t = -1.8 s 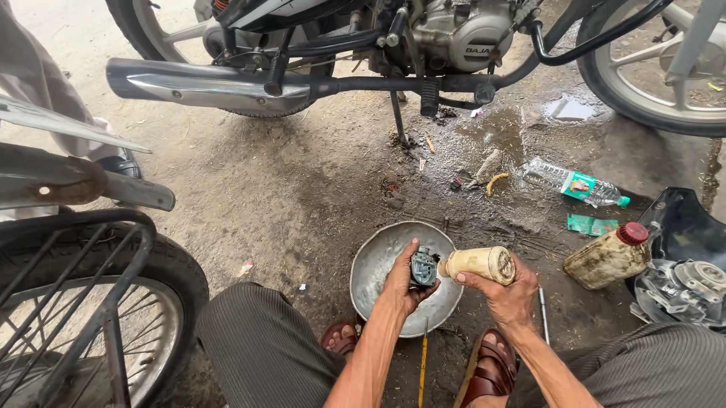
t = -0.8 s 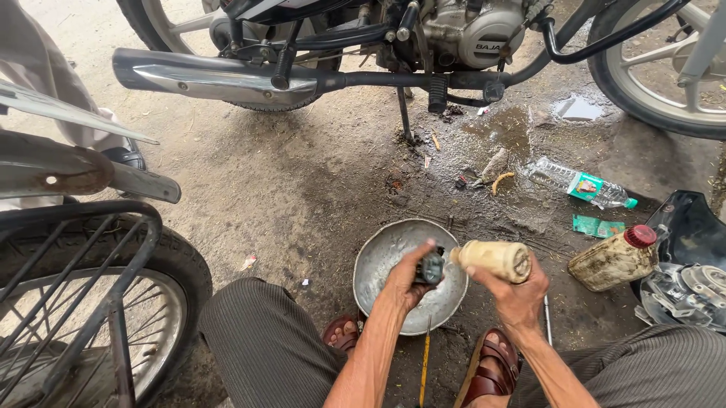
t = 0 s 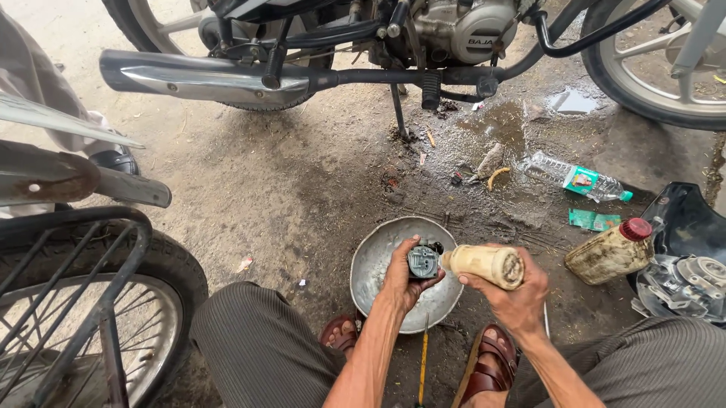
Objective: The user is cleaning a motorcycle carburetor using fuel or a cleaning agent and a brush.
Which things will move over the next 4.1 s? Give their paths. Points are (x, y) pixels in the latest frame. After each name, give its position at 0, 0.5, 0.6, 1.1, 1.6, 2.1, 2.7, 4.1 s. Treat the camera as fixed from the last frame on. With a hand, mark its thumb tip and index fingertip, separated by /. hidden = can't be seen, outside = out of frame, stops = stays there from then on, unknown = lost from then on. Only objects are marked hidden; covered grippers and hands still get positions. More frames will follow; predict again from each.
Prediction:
small cream plastic squeeze bottle: (485, 265) (480, 265) (481, 264) (486, 259) (487, 261) (509, 254) (504, 254) (490, 260)
left hand: (415, 238)/(425, 245) (420, 237)/(426, 246) (420, 238)/(427, 246) (420, 239)/(428, 246) (410, 240)/(425, 244) (436, 276)/(435, 235) (410, 232)/(431, 241) (420, 232)/(427, 244)
right hand: (465, 277)/(487, 249) (458, 276)/(480, 253) (459, 276)/(481, 252) (460, 271)/(485, 247) (471, 269)/(493, 244) (486, 262)/(510, 242) (501, 258)/(503, 250) (468, 271)/(492, 249)

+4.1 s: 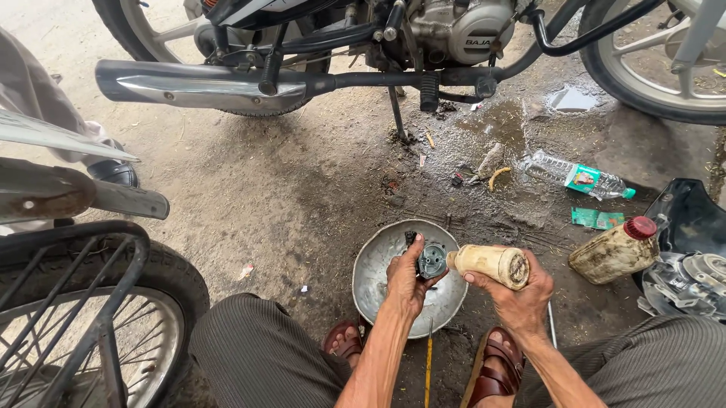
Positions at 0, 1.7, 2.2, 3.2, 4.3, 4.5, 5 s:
grey metal carburetor: (429, 258) hidden (420, 273) (431, 274) (435, 266) stops
left hand: (418, 236)/(426, 248) (292, 219)/(313, 216) (400, 251)/(417, 256) (420, 259)/(421, 254) (458, 294)/(427, 241) stops
right hand: (468, 276)/(491, 253) (419, 188)/(401, 189) (501, 273)/(488, 274) (492, 268)/(495, 261) (497, 274)/(499, 263) (480, 278)/(491, 266) (477, 278)/(491, 265)

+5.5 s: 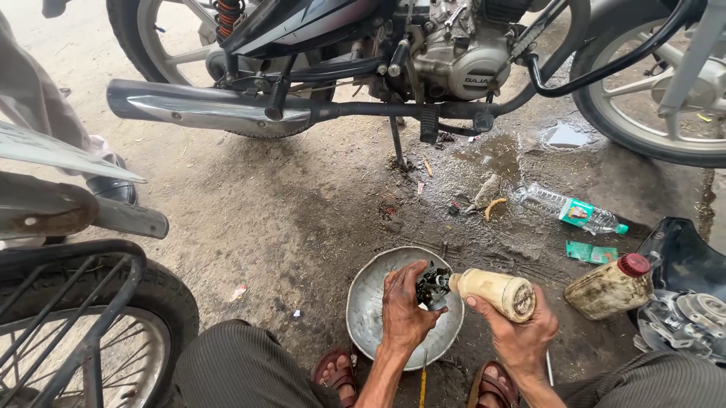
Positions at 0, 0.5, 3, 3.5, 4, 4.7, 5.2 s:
grey metal carburetor: (432, 286) (420, 292) hidden hidden (390, 303) (392, 296) (390, 291)
small cream plastic squeeze bottle: (496, 294) (493, 296) hidden hidden hidden hidden (516, 352)
left hand: (449, 311)/(425, 263) (400, 265)/(425, 279) unknown

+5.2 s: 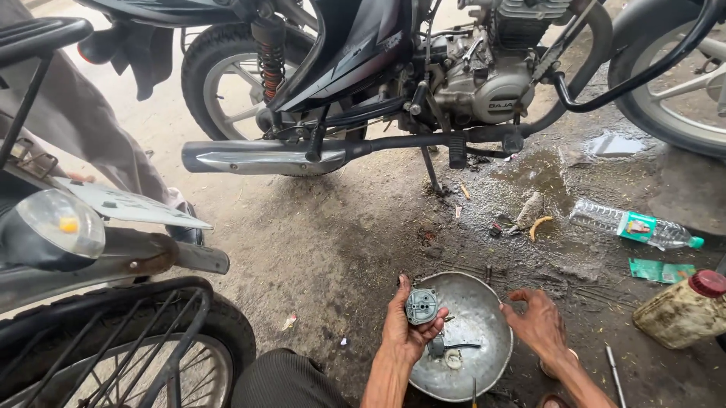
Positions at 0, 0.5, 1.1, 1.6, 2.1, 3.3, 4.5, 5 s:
grey metal carburetor: (421, 305) (423, 305) (425, 309) (416, 303) (419, 304) (424, 305) (440, 291) (433, 296)
small cream plastic squeeze bottle: (556, 364) (556, 364) (550, 360) (548, 340) (543, 293) (475, 309) (544, 369) (545, 367)
left hand: (399, 278)/(427, 295) (444, 307)/(419, 300) (415, 282)/(435, 300) (403, 282)/(420, 296) (407, 280)/(425, 295) (412, 279)/(424, 295) (455, 297)/(429, 288) (446, 291)/(430, 299)
right hand: (503, 309)/(512, 298) (505, 309)/(514, 300) (552, 356)/(557, 338) (547, 338)/(568, 345) (561, 286)/(535, 285) (461, 312)/(474, 299) (545, 361)/(557, 352) (514, 325)/(523, 303)

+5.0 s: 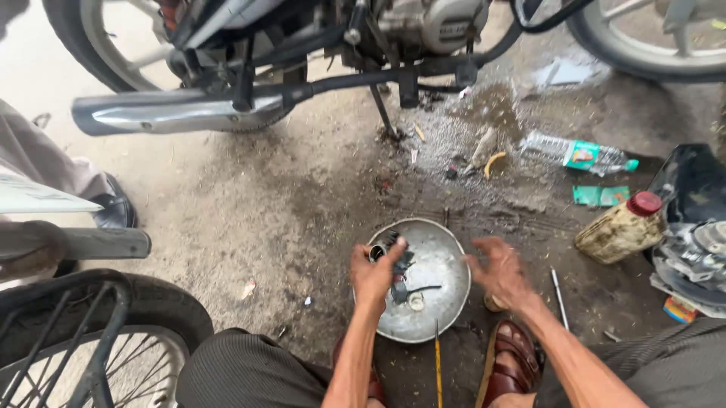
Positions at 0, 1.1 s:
grey metal carburetor: (386, 249) (432, 283)
left hand: (398, 243)/(384, 253) (362, 227)/(371, 246)
right hand: (467, 266)/(474, 244) (399, 308)/(431, 239)

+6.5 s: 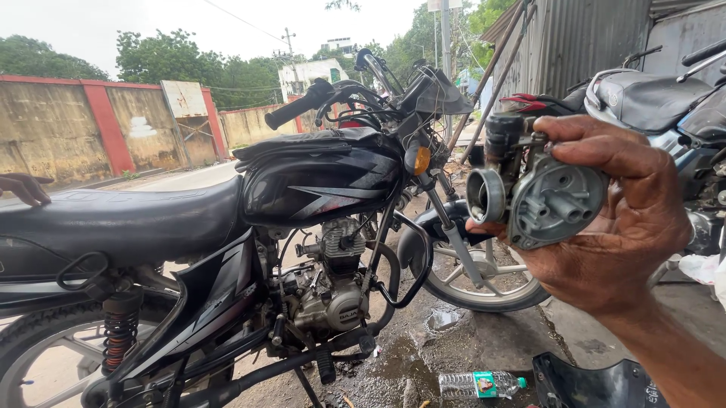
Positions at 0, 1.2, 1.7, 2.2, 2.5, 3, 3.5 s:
grey metal carburetor: (542, 190) (437, 382) (425, 378) (414, 405) outside outside outside
right hand: (479, 232)/(560, 153) outside/(464, 323) outside/(442, 317) outside/(421, 349) outside outside outside

